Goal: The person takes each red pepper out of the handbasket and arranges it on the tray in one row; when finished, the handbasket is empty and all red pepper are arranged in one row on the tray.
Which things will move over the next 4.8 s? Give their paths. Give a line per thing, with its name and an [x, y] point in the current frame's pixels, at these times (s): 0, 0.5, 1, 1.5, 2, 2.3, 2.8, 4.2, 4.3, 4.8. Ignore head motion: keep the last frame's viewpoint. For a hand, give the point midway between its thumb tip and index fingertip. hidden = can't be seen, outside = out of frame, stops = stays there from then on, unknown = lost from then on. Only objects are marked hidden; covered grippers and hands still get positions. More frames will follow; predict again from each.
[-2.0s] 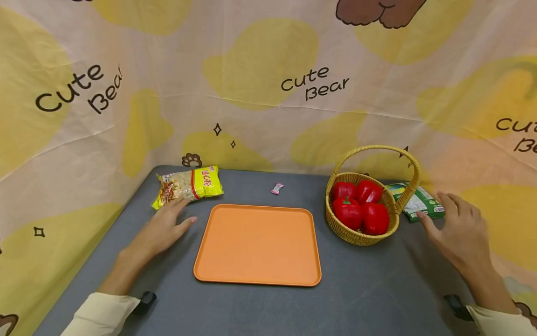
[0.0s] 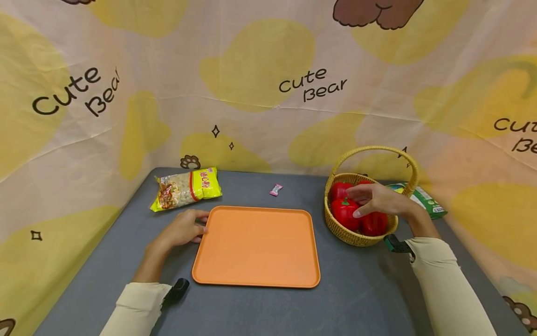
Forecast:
red bell pepper: [346, 214] [346, 214] [348, 209] [350, 204] [320, 210] [295, 212] [264, 211] [221, 213] stops
right hand: [346, 203] [346, 205] [348, 200] [353, 197] [322, 208] [296, 211] [263, 209] [219, 212] stops

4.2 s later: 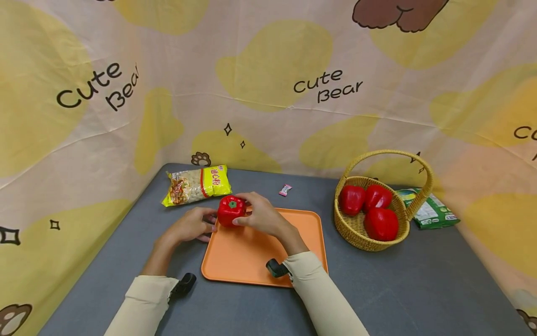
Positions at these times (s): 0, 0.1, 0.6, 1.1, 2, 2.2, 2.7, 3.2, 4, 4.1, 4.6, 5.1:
right hand: [230, 210] [230, 209] [230, 210] [238, 207] [299, 204] [314, 203] [340, 200] [369, 197] [377, 204] [375, 205] [370, 207] [370, 212]

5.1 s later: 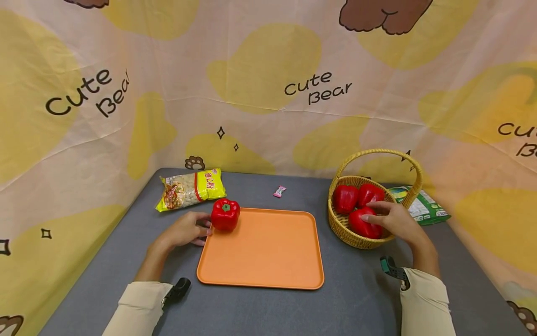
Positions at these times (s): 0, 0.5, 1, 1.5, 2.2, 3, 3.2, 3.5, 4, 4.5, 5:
red bell pepper: [366, 222] [365, 223] [366, 216] [366, 205] [317, 205] [268, 208] [260, 210] [254, 212] [252, 213] stops
right hand: [362, 211] [362, 212] [362, 205] [363, 196] [314, 202] [264, 207] [256, 209] [250, 211] stops

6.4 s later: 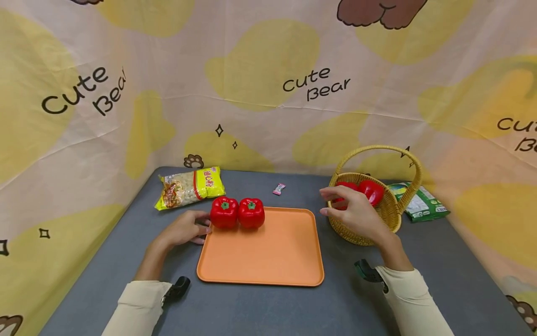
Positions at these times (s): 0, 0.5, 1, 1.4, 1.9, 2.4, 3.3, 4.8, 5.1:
red bell pepper: [344, 193] [344, 193] [344, 193] [344, 193] [344, 195] [343, 197] [343, 202] [344, 200] [329, 203]
right hand: [318, 204] [345, 189] [350, 178] [350, 178] [346, 183] [345, 187] [342, 194] [344, 195] [328, 201]

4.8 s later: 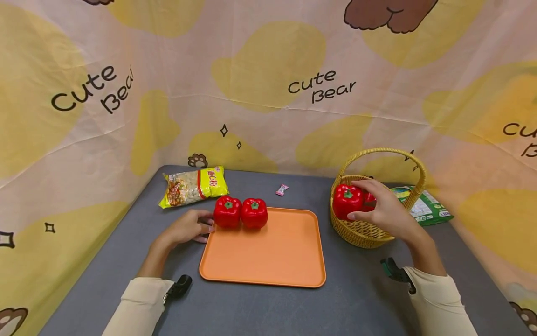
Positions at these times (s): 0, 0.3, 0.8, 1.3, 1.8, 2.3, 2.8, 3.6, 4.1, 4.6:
red bell pepper: [348, 203] [333, 205] [308, 207] [291, 209] [286, 209] [285, 210] [283, 211] stops
right hand: [347, 198] [332, 203] [307, 206] [289, 207] [285, 207] [284, 208] [282, 210] stops

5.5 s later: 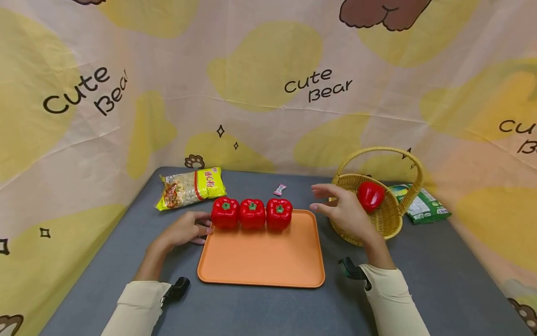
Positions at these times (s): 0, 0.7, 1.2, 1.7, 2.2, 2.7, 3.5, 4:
red bell pepper: [371, 195] [371, 195] [371, 195] [371, 195] [369, 198] [358, 203] stops
right hand: [309, 198] [358, 175] [361, 166] [360, 171] [359, 176] [356, 183] [353, 194] [356, 195]

